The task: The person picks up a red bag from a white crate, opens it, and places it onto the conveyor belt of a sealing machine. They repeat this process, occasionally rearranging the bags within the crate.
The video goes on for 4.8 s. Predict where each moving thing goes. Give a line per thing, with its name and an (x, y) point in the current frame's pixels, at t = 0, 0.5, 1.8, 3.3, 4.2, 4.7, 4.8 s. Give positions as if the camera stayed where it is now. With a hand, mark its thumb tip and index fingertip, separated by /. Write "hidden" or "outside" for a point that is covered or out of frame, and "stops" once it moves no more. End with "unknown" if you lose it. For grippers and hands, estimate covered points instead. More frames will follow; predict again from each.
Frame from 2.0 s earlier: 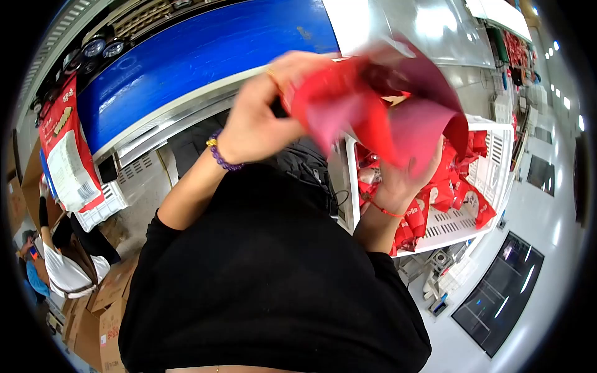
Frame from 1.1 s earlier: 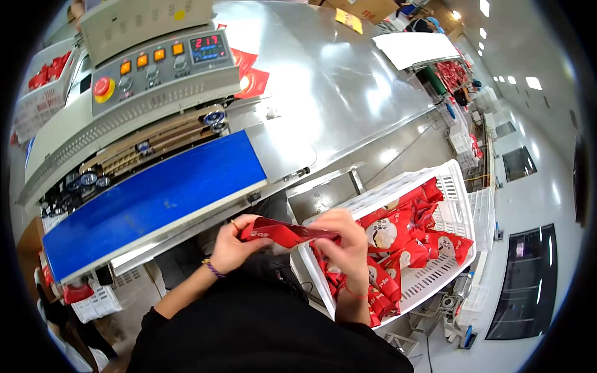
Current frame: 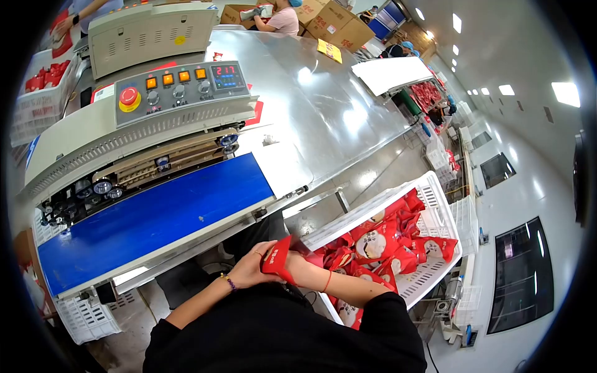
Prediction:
red snack bag: (277, 260) (273, 233) (258, 182) (130, 234) (130, 234) hidden hidden
red snack bag: hidden hidden hidden hidden (262, 216) (282, 186) (290, 176)
left hand: (280, 278)/(278, 241) (256, 240)/(256, 232) (221, 150)/(225, 156) (287, 236)/(286, 241) (234, 223)/(231, 216) (249, 172)/(246, 180) (252, 159)/(253, 168)
right hand: (276, 270)/(271, 262) (302, 254)/(309, 208) (281, 144)/(280, 140) (351, 252)/(349, 255) (276, 226)/(286, 198) (312, 164)/(311, 160) (311, 149)/(313, 145)

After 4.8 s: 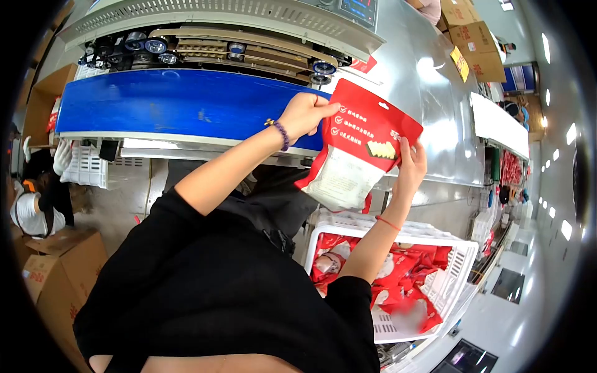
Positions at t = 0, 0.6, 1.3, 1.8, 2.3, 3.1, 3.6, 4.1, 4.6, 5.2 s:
red snack bag: (360, 147) (312, 126) (168, 102) (168, 102) (168, 102) (168, 102) hidden hidden hidden hidden
red snack bag: hidden hidden (318, 308) (321, 276) (325, 195) (330, 193) (361, 155) (341, 132) (48, 121) (48, 121)
left hand: (337, 103)/(332, 113) (255, 72)/(252, 87) (309, 219)/(311, 227) (298, 231)/(308, 216) (304, 209)/(312, 168) (321, 156)/(324, 162) (346, 105)/(343, 111) (309, 76)/(309, 89) (279, 175)/(286, 176) (325, 243)/(332, 241)
right hand: (403, 137)/(406, 134) (356, 90)/(369, 102) (323, 310)/(341, 306) (322, 291)/(325, 288) (370, 211)/(366, 187) (372, 202)/(368, 199) (404, 145)/(413, 132) (378, 107)/(388, 110) (396, 180)/(391, 182) (365, 294)/(370, 298)

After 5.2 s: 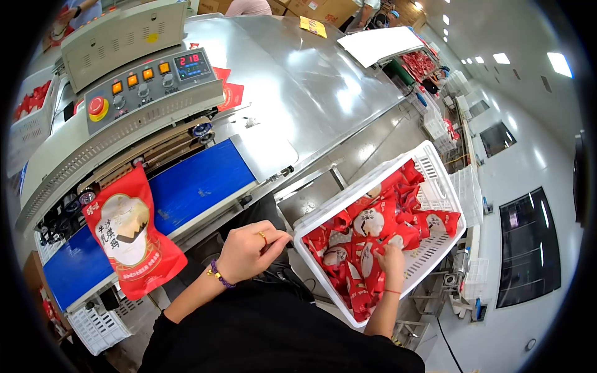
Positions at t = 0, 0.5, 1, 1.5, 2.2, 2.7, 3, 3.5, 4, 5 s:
red snack bag: hidden (267, 234) (233, 179) (228, 169) (56, 293) (56, 293) (56, 293) (56, 293) (56, 293) hidden
red snack bag: hidden hidden hidden hidden hidden hidden (287, 299) (88, 312) (179, 200) (73, 271)
left hand: (284, 241)/(288, 236) (250, 232)/(253, 220) (223, 159)/(221, 159) (200, 143)/(207, 151) (233, 247)/(235, 243) (283, 241)/(279, 241) (295, 275)/(301, 222) (195, 212)/(186, 193) (224, 150)/(225, 166) (202, 225)/(209, 223)
right hand: (373, 251)/(380, 251) (314, 184)/(280, 194) (290, 141)/(286, 142) (260, 118)/(271, 118) (355, 192)/(362, 187) (366, 256)/(370, 251) (321, 264)/(317, 248) (242, 190)/(247, 161) (289, 138)/(286, 137) (280, 154)/(275, 158)

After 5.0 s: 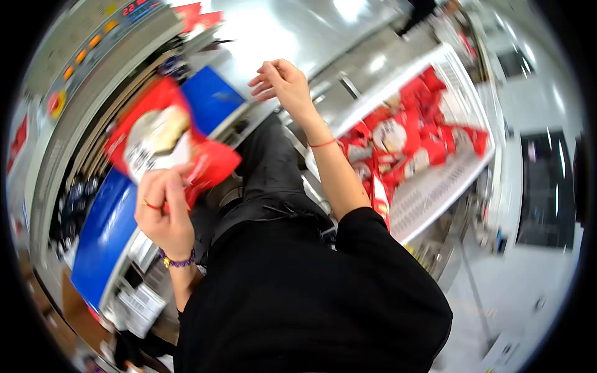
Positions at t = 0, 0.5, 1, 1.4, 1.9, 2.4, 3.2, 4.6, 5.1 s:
red snack bag: hidden (433, 143) (395, 113) (206, 131) (202, 110) (207, 82) (78, 231) stops
red snack bag: hidden hidden hidden hidden hidden hidden hidden (243, 67) (287, 45)
left hand: (174, 172)/(183, 165) (308, 164)/(313, 163) (314, 151)/(311, 98) (211, 160)/(203, 137) (190, 109)/(195, 103) (192, 66)/(199, 73) (177, 196)/(189, 193) (238, 89)/(240, 84) (244, 50)/(247, 57)
right hand: (266, 62)/(261, 69) (405, 137)/(418, 137) (411, 137)/(420, 129) (278, 142)/(290, 67) (279, 79)/(272, 80) (254, 30)/(254, 27) (336, 108)/(345, 129) (310, 70)/(303, 65) (313, 37)/(311, 37)

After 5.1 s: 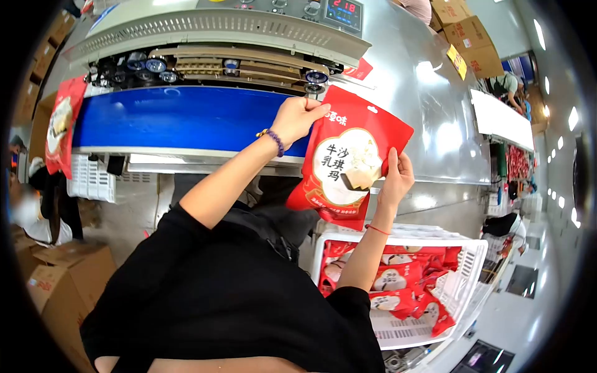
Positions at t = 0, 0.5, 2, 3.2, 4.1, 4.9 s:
red snack bag: (349, 160) (315, 139) (85, 171) hidden hidden hidden
red snack bag: hidden hidden (386, 292) (248, 191) (232, 181) (273, 166)
left hand: (329, 105)/(327, 112) (294, 80)/(292, 87) (290, 243)/(319, 221) (234, 180)/(237, 144) (213, 166)/(215, 148) (222, 134)/(231, 131)
right hand: (394, 148)/(393, 147) (367, 107)/(372, 114) (399, 308)/(413, 309) (263, 218)/(278, 198) (268, 214)/(276, 188) (334, 177)/(329, 175)

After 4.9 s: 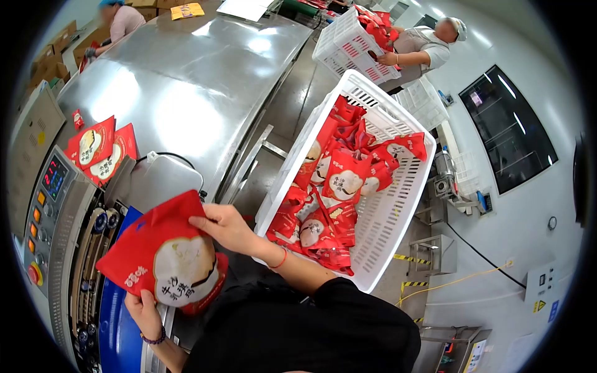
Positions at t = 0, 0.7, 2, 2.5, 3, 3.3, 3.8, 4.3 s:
red snack bag: (173, 258) (163, 275) (178, 258) (163, 233) (172, 218) (172, 216) (150, 235) (152, 281)
left hand: (142, 283)/(144, 274) (121, 291)/(124, 277) (135, 270)/(145, 261) (125, 248)/(131, 244) (129, 226)/(136, 224) (126, 226)/(135, 223) (118, 232)/(129, 234) (122, 308)/(132, 308)
right hand: (192, 218)/(194, 218) (169, 253)/(163, 244) (199, 214)/(191, 216) (163, 178)/(169, 187) (174, 156)/(177, 159) (171, 161)/(172, 160) (154, 155)/(158, 159) (132, 195)/(140, 191)

